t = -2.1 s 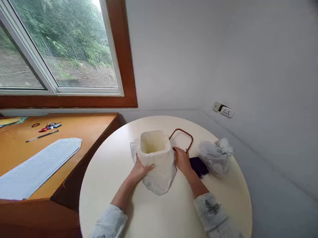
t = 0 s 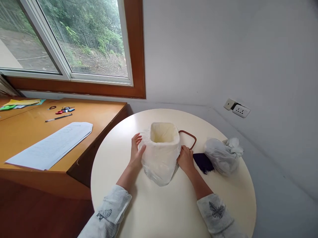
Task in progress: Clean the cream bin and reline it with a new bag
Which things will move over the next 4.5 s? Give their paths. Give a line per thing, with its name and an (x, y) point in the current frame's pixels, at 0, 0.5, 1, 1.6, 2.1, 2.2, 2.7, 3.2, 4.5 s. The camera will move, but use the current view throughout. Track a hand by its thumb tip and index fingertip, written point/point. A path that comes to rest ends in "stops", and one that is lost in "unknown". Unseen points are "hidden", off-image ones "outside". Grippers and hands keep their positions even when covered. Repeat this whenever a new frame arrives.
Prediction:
white plastic bag: (161, 156) (162, 155) (163, 150) (166, 132) (166, 137) (165, 137) (164, 146) (164, 167) (169, 160)
left hand: (143, 142)/(139, 134) (144, 149)/(142, 145) (143, 142)/(145, 142) (139, 125)/(138, 114) (114, 131)/(115, 128) (111, 131)/(110, 128) (108, 153)/(104, 156) (149, 182)/(155, 194) (161, 179)/(167, 169)
right hand: (179, 154)/(176, 150) (180, 151)/(177, 149) (182, 143)/(183, 137) (197, 125)/(203, 113) (218, 138)/(220, 130) (221, 139)/(224, 129) (227, 160)/(232, 151) (165, 202)/(157, 194) (180, 131)/(170, 137)

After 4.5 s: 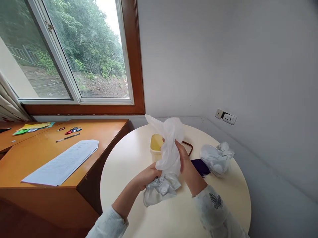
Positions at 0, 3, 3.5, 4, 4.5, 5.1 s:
white plastic bag: (167, 161) (133, 179) (124, 178) (130, 177) (133, 175) (131, 164)
left hand: (162, 178)/(167, 170) (138, 142)/(131, 146) (122, 132)/(119, 139) (135, 149)/(128, 147) (138, 161)/(139, 154) (137, 153)/(137, 150)
right hand: (173, 137)/(167, 143) (135, 170)/(134, 176) (134, 193)/(133, 182) unknown

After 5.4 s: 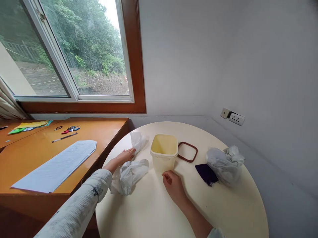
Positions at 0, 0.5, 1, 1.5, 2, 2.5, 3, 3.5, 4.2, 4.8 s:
white plastic bag: (225, 165) (225, 165) (225, 165) (224, 163) (229, 153) (217, 163) (192, 203) (176, 197) (175, 198) (171, 196)
left hand: (135, 156)/(136, 152) (139, 154)/(140, 145) (164, 162)/(159, 145) (166, 159)/(150, 144) (161, 151)/(151, 140) (168, 151)/(166, 152) (191, 187)/(187, 174) (175, 175)/(176, 180) (171, 176)/(174, 176) (173, 173)/(171, 176)
right hand: (165, 177)/(162, 178) (171, 175)/(166, 174) (203, 162)/(199, 160) (236, 156)/(246, 154) (239, 140)/(240, 137) (221, 138)/(220, 133) (194, 189)/(191, 183) (183, 186)/(176, 182) (181, 185)/(181, 186) (182, 182)/(175, 177)

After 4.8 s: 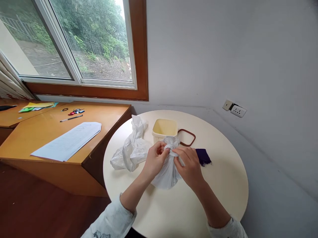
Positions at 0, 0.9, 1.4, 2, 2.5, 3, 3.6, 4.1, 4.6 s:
white plastic bag: (167, 167) (166, 178) (164, 176) (169, 178) (170, 178) (172, 177) (167, 175) (159, 149) (164, 102)
left hand: (171, 147)/(169, 150) (168, 148)/(167, 152) (168, 150)/(168, 154) (169, 156)/(170, 161) (165, 150)/(166, 155) (161, 152)/(159, 158) (159, 155)/(158, 162) (156, 126)/(155, 131) (164, 83)/(161, 90)
right hand: (178, 155)/(172, 151) (176, 158)/(169, 153) (179, 158)/(176, 156) (182, 156)/(179, 153) (179, 159)/(174, 161) (177, 158)/(179, 155) (180, 153)/(180, 151) (178, 158)/(174, 157) (182, 154)/(174, 154)

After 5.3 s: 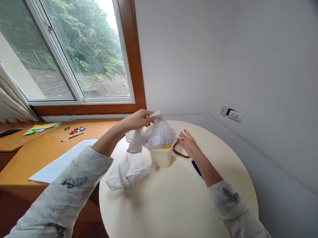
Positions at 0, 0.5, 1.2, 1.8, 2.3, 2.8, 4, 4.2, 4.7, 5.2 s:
white plastic bag: (157, 134) (159, 138) (158, 141) (159, 141) (157, 141) (160, 147) (147, 145) (147, 148) (147, 149) (162, 141)
small cream plastic bin: (161, 153) (161, 153) (161, 153) (161, 153) (154, 152) (156, 154) (158, 137) (158, 134) (154, 136) (153, 154)
left hand: (158, 120)/(157, 124) (157, 140)/(162, 128) (155, 142)/(154, 140) (154, 146)/(156, 144) (152, 142)/(151, 144) (154, 148)/(154, 149) (153, 128)/(153, 130) (155, 128)/(154, 130) (153, 129)/(151, 131) (159, 132)/(154, 117)
right hand: (181, 133)/(184, 129) (166, 135)/(166, 126) (169, 140)/(164, 141) (166, 141)/(160, 136) (161, 133)/(157, 132) (161, 144)/(157, 143) (164, 131)/(164, 130) (161, 140)/(161, 132) (158, 139)/(158, 140) (158, 118)/(160, 121)

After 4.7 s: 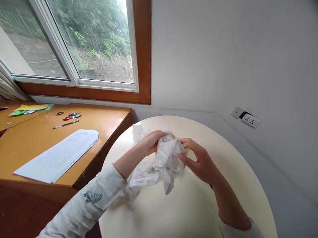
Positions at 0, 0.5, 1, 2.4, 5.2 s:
white plastic bag: (161, 162) (191, 162) (195, 151) (186, 166) (200, 184)
small cream plastic bin: (179, 153) (178, 182) stops
left hand: (168, 133)/(165, 135) (190, 150)/(177, 123) (155, 125)/(154, 129) unknown
right hand: (180, 154)/(180, 154) (186, 128)/(187, 131) (201, 129)/(204, 126) (212, 149)/(206, 153) (225, 153)/(221, 154)

